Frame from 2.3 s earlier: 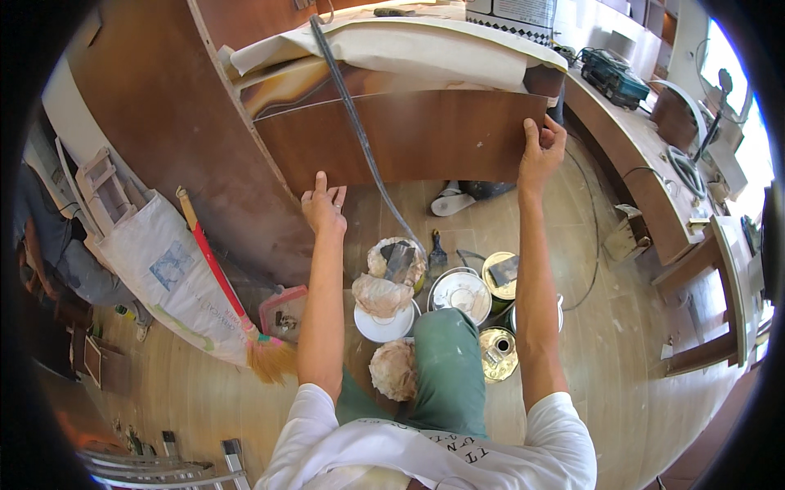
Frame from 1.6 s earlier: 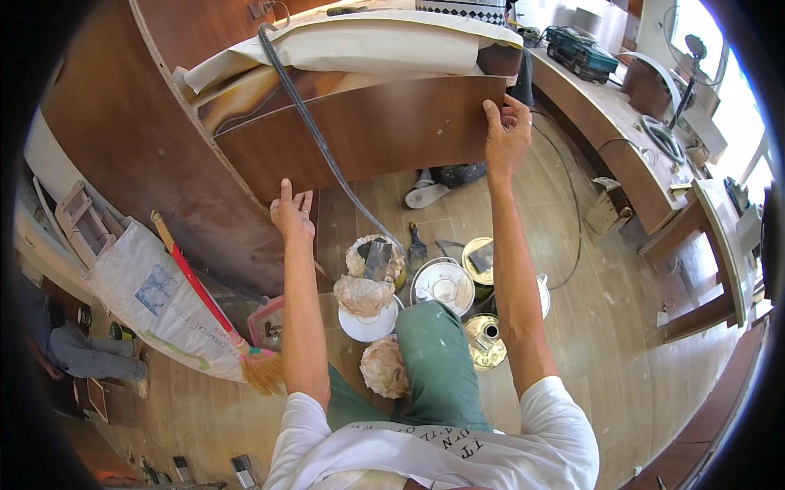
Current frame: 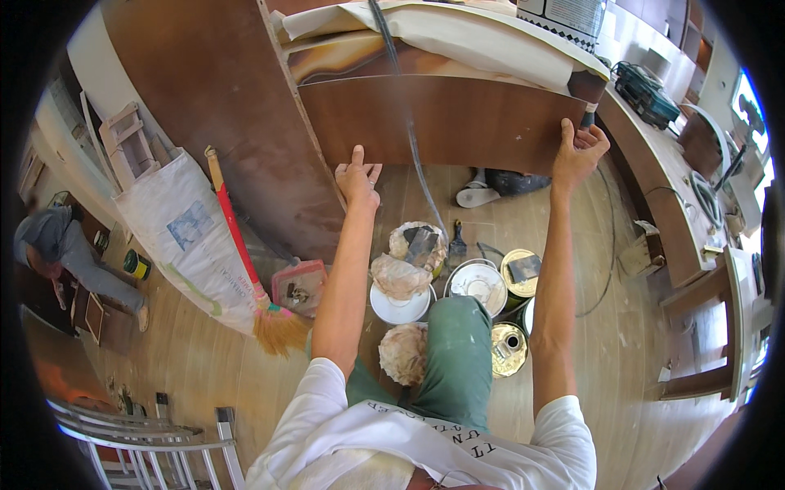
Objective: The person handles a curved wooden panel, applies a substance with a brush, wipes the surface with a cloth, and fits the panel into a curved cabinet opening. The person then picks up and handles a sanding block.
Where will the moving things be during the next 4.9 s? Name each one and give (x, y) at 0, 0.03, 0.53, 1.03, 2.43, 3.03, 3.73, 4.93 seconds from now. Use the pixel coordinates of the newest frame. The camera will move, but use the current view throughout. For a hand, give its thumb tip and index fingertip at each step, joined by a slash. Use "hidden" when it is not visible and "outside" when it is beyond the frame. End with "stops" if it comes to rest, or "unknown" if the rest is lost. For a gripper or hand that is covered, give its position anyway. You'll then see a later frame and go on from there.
left hand: (358, 147)/(355, 156) (358, 148)/(355, 156) (360, 146)/(353, 157) (390, 147)/(348, 123) (386, 137)/(358, 160) (387, 135)/(356, 154) (383, 134)/(359, 150) (380, 135)/(361, 153)
right hand: (565, 120)/(590, 128) (565, 120)/(590, 128) (567, 120)/(589, 128) (568, 120)/(589, 129) (566, 119)/(583, 126) (565, 119)/(582, 122) (565, 120)/(580, 120) (562, 122)/(582, 113)

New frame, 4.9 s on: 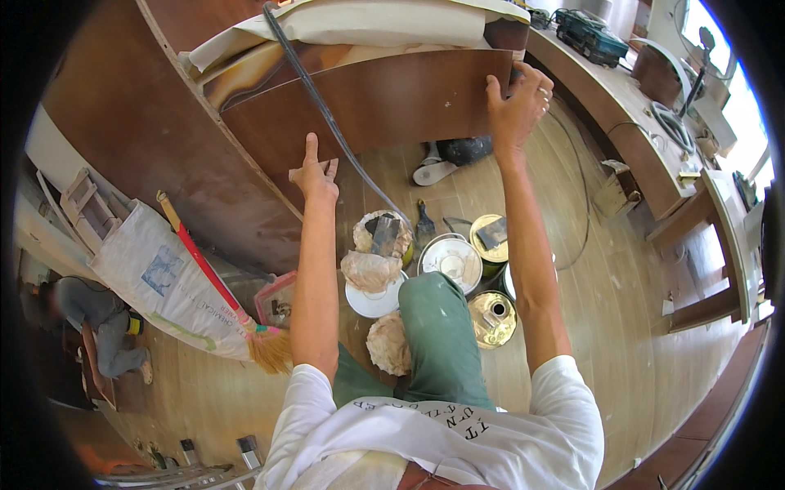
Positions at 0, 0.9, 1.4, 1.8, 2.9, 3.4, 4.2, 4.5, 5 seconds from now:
brown wooden panel with grey back: (365, 103) (365, 107) (364, 107) (360, 106) (359, 106) (351, 106) (337, 104) (358, 105) (365, 107)
right hand: (492, 77)/(511, 62) (441, 74)/(435, 52) (357, 89)/(344, 68) (356, 87)/(337, 64) (356, 89)/(338, 69) (357, 87)/(338, 66) (337, 89)/(321, 69) (357, 89)/(340, 66) (361, 98)/(346, 68)

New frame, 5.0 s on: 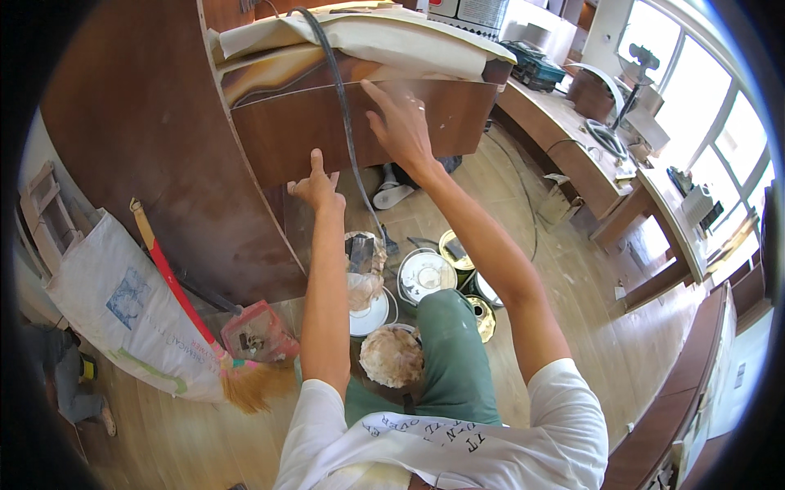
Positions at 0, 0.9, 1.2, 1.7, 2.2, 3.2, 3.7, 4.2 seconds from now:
left hand: (320, 152)/(294, 175) (314, 155)/(287, 181) (310, 156)/(285, 182) stops
right hand: (374, 116)/(368, 85) (446, 139)/(444, 129) (443, 146)/(442, 133) (444, 146)/(442, 132) (449, 139)/(448, 124) (448, 144)/(442, 136) stops

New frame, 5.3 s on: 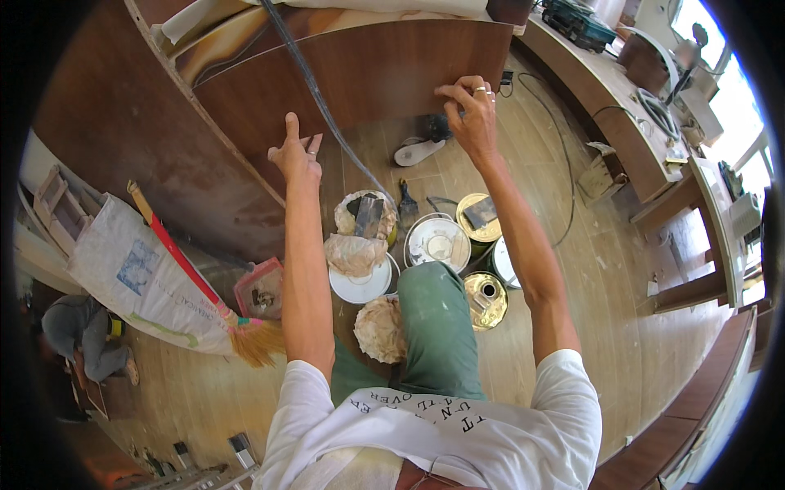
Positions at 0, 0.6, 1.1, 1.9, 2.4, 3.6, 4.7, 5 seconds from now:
brown wooden panel with grey back: (356, 76) (350, 76) (338, 63) (504, 177) hidden hidden hidden hidden
left hand: (292, 116)/(275, 148) (287, 118)/(273, 145) (271, 120)/(272, 130) (334, 267)/(350, 271) (654, 447)/(618, 437) unknown
right hand: (455, 100)/(445, 81) (451, 96)/(445, 78) (483, 87)/(508, 81) (628, 199)/(621, 194) unknown

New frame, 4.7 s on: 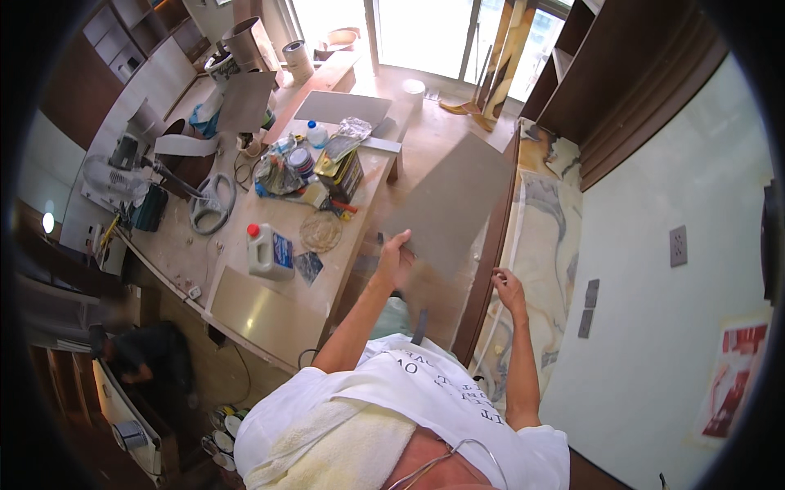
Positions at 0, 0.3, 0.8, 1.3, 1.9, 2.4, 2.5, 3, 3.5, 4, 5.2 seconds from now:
brown wooden panel with grey back: (449, 203) (412, 126) (357, 95) (352, 118) (342, 128) (349, 115) stops
left hand: (407, 232)/(413, 226) (389, 143)/(388, 138) (361, 104)/(357, 103) (368, 131)/(362, 135) (380, 158)/(380, 165) (388, 142)/(391, 152) (396, 140)/(399, 151) (429, 107)/(432, 118) (433, 111)/(434, 123) (468, 143)/(467, 152) (407, 122)/(406, 131)
right hand: (495, 278)/(496, 271) (493, 258)/(490, 260) (513, 223)/(510, 225) (509, 84)/(508, 86) (474, 86)/(473, 91) (412, 47)/(411, 51) (397, 40)/(396, 43) (403, 67)/(403, 70) (393, 70)/(390, 74) (428, 85)/(427, 89) (388, 83)/(386, 89)

